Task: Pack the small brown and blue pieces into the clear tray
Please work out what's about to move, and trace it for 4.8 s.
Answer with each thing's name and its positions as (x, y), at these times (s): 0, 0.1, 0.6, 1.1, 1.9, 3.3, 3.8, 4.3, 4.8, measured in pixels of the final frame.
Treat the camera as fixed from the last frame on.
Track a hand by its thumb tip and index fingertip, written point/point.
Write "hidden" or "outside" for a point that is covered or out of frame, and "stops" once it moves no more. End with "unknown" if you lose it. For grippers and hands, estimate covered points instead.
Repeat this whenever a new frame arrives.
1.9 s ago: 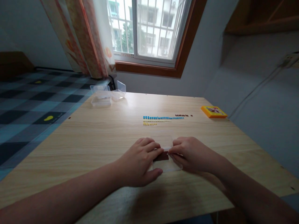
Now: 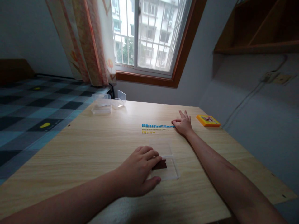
small brown piece: (172, 123) (172, 123) (172, 123) (172, 123) (176, 126) (168, 162) stops
right hand: (173, 122)/(172, 122) (173, 121)/(172, 121) (172, 122)/(172, 123) (172, 123)/(172, 123) (176, 126)/(176, 127) (172, 163)/(176, 170) (170, 163)/(175, 170) (170, 163)/(173, 169) (171, 163)/(173, 169)

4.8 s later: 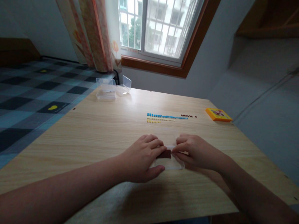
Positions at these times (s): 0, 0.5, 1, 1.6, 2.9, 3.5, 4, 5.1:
right hand: (176, 154)/(176, 160) (177, 153)/(178, 160) (176, 160)/(177, 167) (177, 157)/(179, 163) (200, 113)/(195, 111) (184, 112)/(180, 114) (184, 109)/(178, 113) (182, 111)/(176, 115)

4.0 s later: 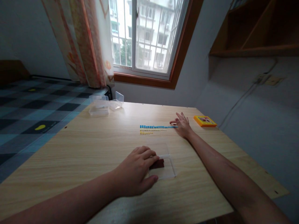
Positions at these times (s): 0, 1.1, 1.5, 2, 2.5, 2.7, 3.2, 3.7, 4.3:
small brown piece: (172, 124) (171, 125) (170, 124) (170, 123) (171, 122) (172, 151) (167, 163) stops
right hand: (175, 119)/(170, 123) (173, 121)/(169, 125) (173, 121)/(172, 121) (171, 124)/(170, 123) (172, 122)/(170, 123) (175, 151)/(172, 156) (172, 165)/(168, 170) stops

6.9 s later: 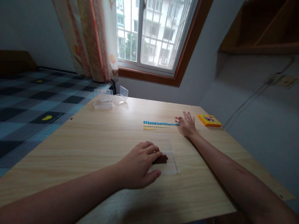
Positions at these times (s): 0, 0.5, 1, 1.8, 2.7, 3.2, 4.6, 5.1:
small brown piece: (177, 121) (177, 121) (176, 121) (180, 136) (169, 162) (168, 161) (169, 158) (168, 158)
right hand: (179, 118)/(176, 118) (177, 120)/(177, 119) (176, 121)/(177, 121) (183, 134)/(182, 134) (173, 161)/(173, 168) (172, 162)/(175, 170) (173, 156)/(173, 162) (172, 158)/(172, 165)

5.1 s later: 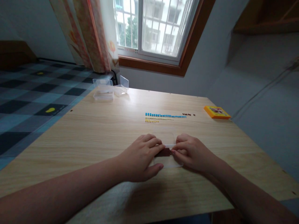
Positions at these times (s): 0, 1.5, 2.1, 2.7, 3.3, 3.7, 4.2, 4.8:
small brown piece: (183, 114) (183, 114) (180, 111) (180, 111) (178, 152) (174, 159) stops
right hand: (174, 151)/(175, 158) (185, 108)/(180, 111) (181, 113)/(180, 112) (181, 113)/(179, 112) (179, 150)/(178, 154) (177, 157)/(174, 161) (174, 159)/(172, 161) (175, 158)/(176, 163)

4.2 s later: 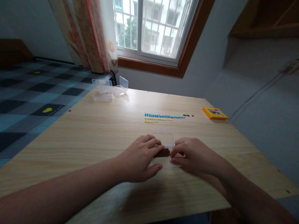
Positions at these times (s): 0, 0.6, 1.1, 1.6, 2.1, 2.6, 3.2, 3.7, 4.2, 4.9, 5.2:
right hand: (173, 160)/(172, 161) (175, 158)/(175, 163) (173, 158)/(175, 162) (176, 157)/(175, 162) (177, 156)/(176, 162) (175, 155)/(176, 160) (177, 154)/(176, 161) (176, 154)/(174, 160) (176, 154)/(174, 160) (177, 154)/(178, 162) (174, 156)/(175, 161)

